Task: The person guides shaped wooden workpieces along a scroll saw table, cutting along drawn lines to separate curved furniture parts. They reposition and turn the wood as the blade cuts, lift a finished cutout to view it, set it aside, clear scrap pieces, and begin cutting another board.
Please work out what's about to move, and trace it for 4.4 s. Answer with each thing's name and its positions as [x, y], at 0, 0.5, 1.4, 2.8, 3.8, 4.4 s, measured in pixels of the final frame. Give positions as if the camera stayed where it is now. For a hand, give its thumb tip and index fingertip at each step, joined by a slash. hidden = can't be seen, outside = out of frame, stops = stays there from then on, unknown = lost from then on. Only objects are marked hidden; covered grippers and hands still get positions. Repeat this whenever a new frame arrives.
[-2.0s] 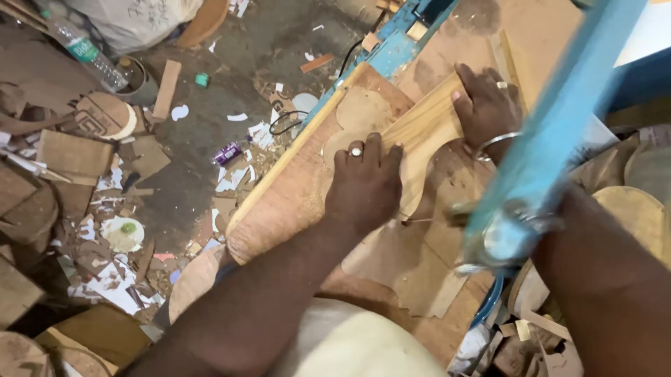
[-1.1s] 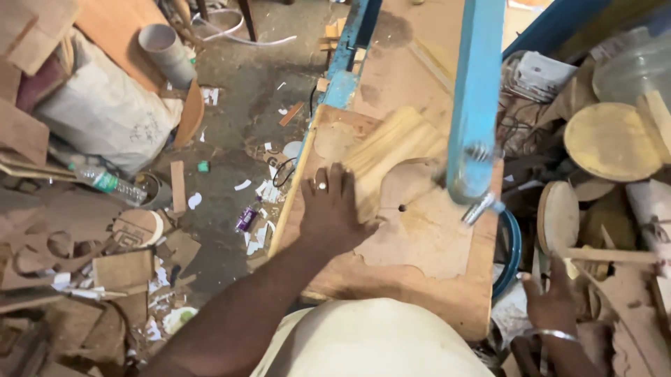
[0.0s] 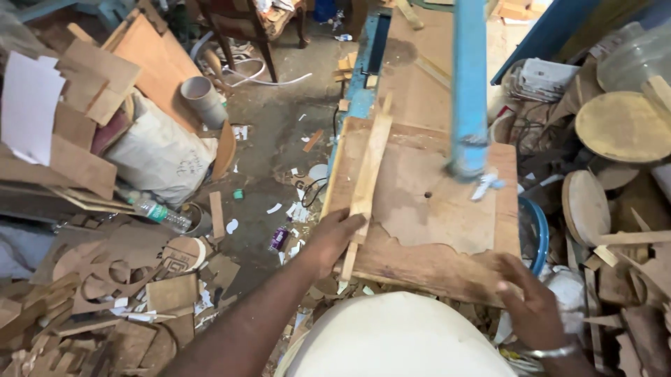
curved wooden workpiece: [369, 176] [362, 191] [361, 189] [372, 190] [386, 191] [400, 196]
left hand: [364, 217]/[364, 219] [369, 260]/[364, 238] [358, 270]/[356, 240] [393, 271]/[358, 220] [413, 263]/[376, 215] [417, 274]/[389, 223]
right hand: [499, 283]/[504, 254] [371, 268]/[360, 228] [371, 242]/[362, 209] [386, 236]/[390, 199] [405, 239]/[410, 207] [416, 262]/[419, 230]

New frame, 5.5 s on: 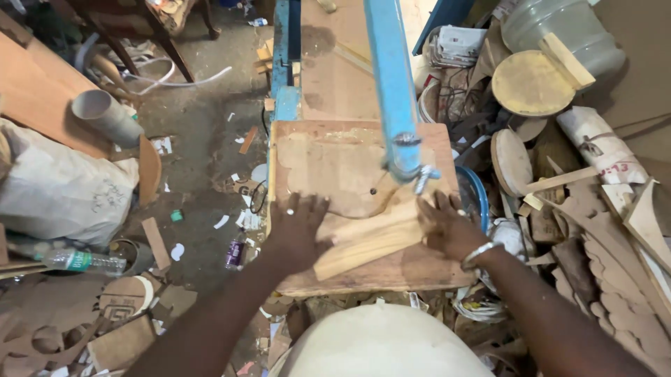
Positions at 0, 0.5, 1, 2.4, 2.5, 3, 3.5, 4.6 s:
curved wooden workpiece: [367, 237] [389, 227] [382, 214] [377, 211] [376, 210] [376, 205] [373, 199] [366, 248]
left hand: [333, 239]/[324, 197] [371, 280]/[342, 234] [370, 294]/[351, 229] [346, 276]/[343, 220] [347, 276]/[344, 220] [352, 272]/[346, 220] [356, 267]/[345, 216] [315, 249]/[355, 233]
right hand: [420, 245]/[418, 201] [397, 176]/[399, 163] [395, 169]/[383, 154] [422, 148]/[401, 138] [416, 148]/[396, 138] [412, 143]/[400, 130] [379, 154]/[368, 135] [403, 247]/[394, 228]

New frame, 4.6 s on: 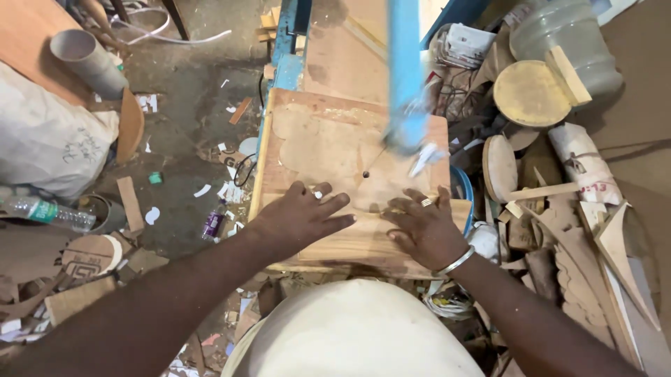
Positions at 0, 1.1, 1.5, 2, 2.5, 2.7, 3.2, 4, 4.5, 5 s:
curved wooden workpiece: [359, 232] [365, 237] [365, 236] [365, 235] [363, 230] [356, 221] [346, 223] [341, 215] [344, 208] [352, 199]
left hand: [307, 227]/[350, 215] [307, 222]/[357, 217] [308, 222]/[358, 217] [309, 222]/[356, 217] [302, 212]/[351, 211] [296, 198]/[346, 201] [282, 201]/[336, 196] [336, 241]/[344, 205] [335, 195]/[332, 164] [347, 176]/[339, 147]
right hand: [395, 235]/[388, 215] [402, 252]/[396, 219] [398, 252]/[400, 212] [431, 239]/[429, 205] [395, 248]/[398, 208] [412, 234]/[411, 196] [414, 254]/[426, 220] [393, 266]/[408, 227] [381, 257]/[392, 228] [374, 260]/[389, 223]

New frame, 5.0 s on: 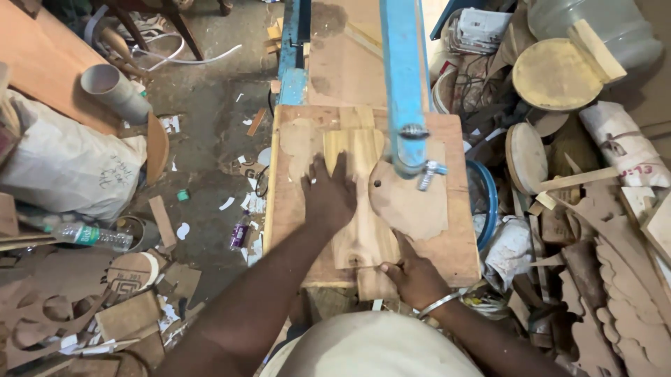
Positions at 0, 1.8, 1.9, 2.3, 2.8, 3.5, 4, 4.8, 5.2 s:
curved wooden workpiece: [360, 204] [364, 166] [363, 162] [362, 158] [368, 165] [363, 156] stops
left hand: [353, 182]/[343, 153] [357, 166]/[338, 140] [357, 166]/[338, 140] [357, 167]/[336, 140] [358, 163]/[337, 137] [358, 162]/[339, 135] [357, 162]/[340, 134] stops
right hand: [385, 266]/[399, 227] [384, 117]/[366, 95] [369, 143]/[349, 113] [365, 140]/[345, 107] [367, 120]/[355, 104] [367, 141]/[354, 100] [366, 140]/[351, 108] [365, 131]/[356, 102] [370, 123]/[361, 102]

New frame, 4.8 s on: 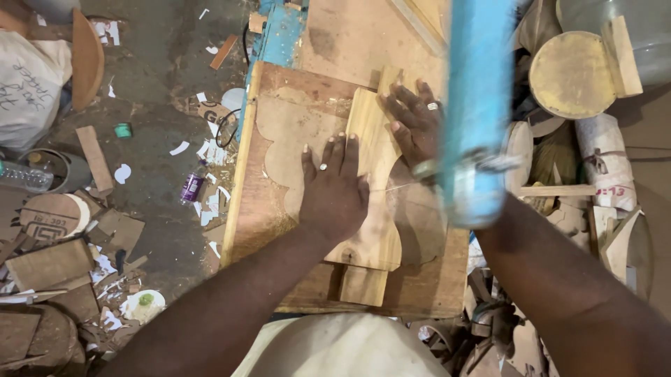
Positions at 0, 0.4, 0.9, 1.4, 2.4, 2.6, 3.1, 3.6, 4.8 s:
left hand: [364, 180]/[348, 136] [364, 178]/[349, 134] [364, 176]/[351, 132] [366, 173]/[353, 131] [366, 171]/[355, 129] stops
right hand: [386, 154]/[386, 122] [392, 139]/[388, 111] [390, 156]/[386, 122] [390, 183]/[377, 120] [397, 180]/[383, 126] [400, 181]/[383, 126] [396, 177]/[383, 122] [405, 128]/[393, 114] [396, 180]/[390, 121]

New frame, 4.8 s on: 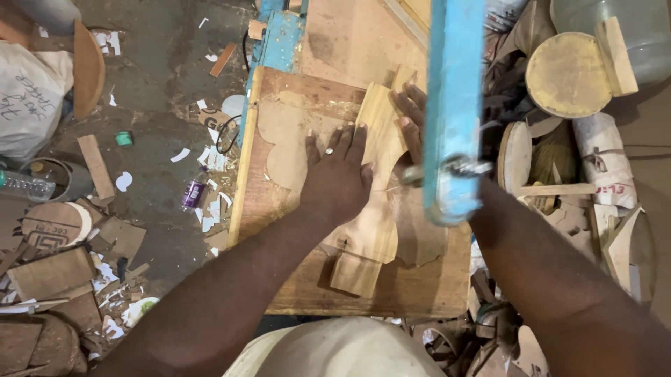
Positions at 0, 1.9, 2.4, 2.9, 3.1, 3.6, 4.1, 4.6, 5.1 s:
left hand: [368, 168]/[358, 126] [370, 164]/[364, 122] [373, 165]/[367, 123] [372, 163]/[367, 122] [371, 165]/[368, 124] [370, 163]/[370, 122] [368, 172]/[361, 132] [369, 161]/[374, 121] [360, 220]/[348, 174]
right hand: [396, 178]/[389, 119] [427, 117]/[411, 96] [465, 100]/[429, 87] [461, 109]/[426, 94] [464, 110]/[431, 93] [460, 121]/[428, 97] [447, 127]/[420, 107] [442, 151]/[428, 134] [436, 194]/[448, 164]

